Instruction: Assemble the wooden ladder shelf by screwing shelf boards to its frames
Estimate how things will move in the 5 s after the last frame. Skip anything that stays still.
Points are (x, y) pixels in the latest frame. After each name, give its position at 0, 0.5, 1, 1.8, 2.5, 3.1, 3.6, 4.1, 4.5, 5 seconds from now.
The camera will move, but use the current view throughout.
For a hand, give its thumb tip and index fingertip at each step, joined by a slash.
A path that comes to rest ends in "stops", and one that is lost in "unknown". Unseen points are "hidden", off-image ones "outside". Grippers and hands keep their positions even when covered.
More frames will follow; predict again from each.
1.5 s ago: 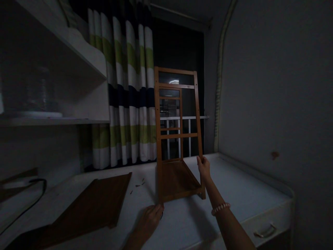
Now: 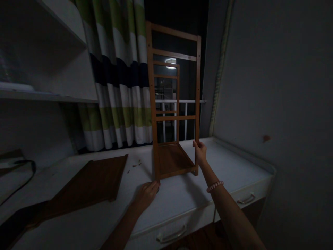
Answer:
right hand: (194, 141)/(194, 144) (194, 143)/(194, 145) (194, 143)/(195, 146) (195, 145)/(195, 145) (196, 156)/(195, 159) (196, 157)/(195, 159) (196, 158)/(195, 160) (198, 160)/(194, 162) (196, 163)/(194, 161) (196, 163)/(196, 160)

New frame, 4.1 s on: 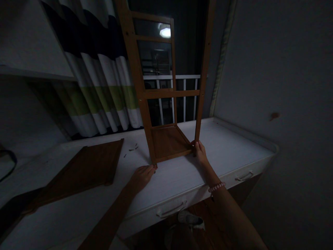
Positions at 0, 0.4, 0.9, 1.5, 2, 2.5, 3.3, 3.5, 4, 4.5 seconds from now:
right hand: (196, 142)/(192, 144) (195, 145)/(192, 143) (194, 145)/(194, 142) (191, 149)/(191, 142) (191, 147)/(195, 138) unknown

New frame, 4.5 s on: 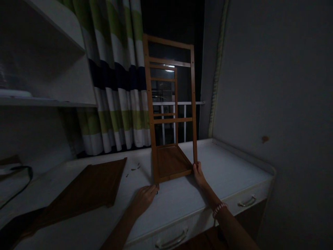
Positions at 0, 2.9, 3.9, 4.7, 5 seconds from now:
right hand: (194, 164)/(194, 164) (193, 166)/(194, 163) (169, 198)/(165, 196) (155, 195)/(157, 195) (155, 193)/(158, 194)

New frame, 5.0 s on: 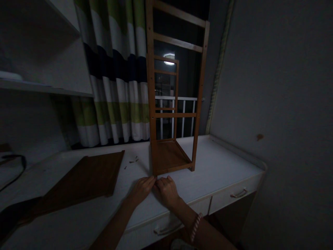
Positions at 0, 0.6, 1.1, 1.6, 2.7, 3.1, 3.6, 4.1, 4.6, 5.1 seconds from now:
right hand: (154, 184)/(156, 186) (155, 183)/(156, 186) (155, 184)/(156, 185) (156, 184)/(156, 184) (154, 182)/(155, 183) (155, 182)/(155, 184) (155, 183)/(152, 177) (155, 183)/(152, 181) (155, 184)/(153, 182) (155, 183)/(155, 183)

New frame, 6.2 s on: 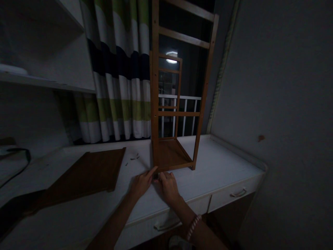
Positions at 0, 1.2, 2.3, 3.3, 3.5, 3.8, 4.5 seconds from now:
left hand: (150, 176)/(156, 167) (154, 180)/(160, 173) (152, 179)/(157, 174) (161, 167)/(157, 167) (162, 168)/(159, 167) (163, 168)/(159, 168) (152, 170)/(154, 167)
right hand: (156, 180)/(158, 179) (156, 181)/(158, 177) (156, 180)/(158, 188) (154, 179)/(154, 189) (154, 180)/(155, 189) (156, 181)/(156, 188) (157, 179)/(162, 174)

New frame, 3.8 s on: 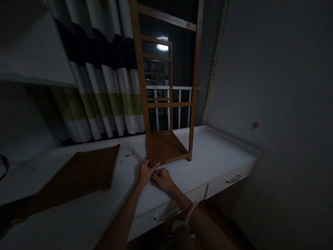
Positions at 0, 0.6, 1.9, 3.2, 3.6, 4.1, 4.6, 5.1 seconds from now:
left hand: (159, 162)/(155, 163) (147, 166)/(149, 162) (147, 154)/(147, 147) (154, 162)/(151, 156) (156, 150)/(156, 148) (156, 151)/(155, 150) (153, 163)/(151, 154) (153, 169)/(153, 158)
right hand: (153, 175)/(153, 182) (153, 173)/(158, 168) (151, 178)/(149, 181) (149, 174)/(146, 176) (150, 174)/(147, 179) (150, 173)/(146, 180) (150, 172)/(146, 179) (149, 173)/(144, 178)

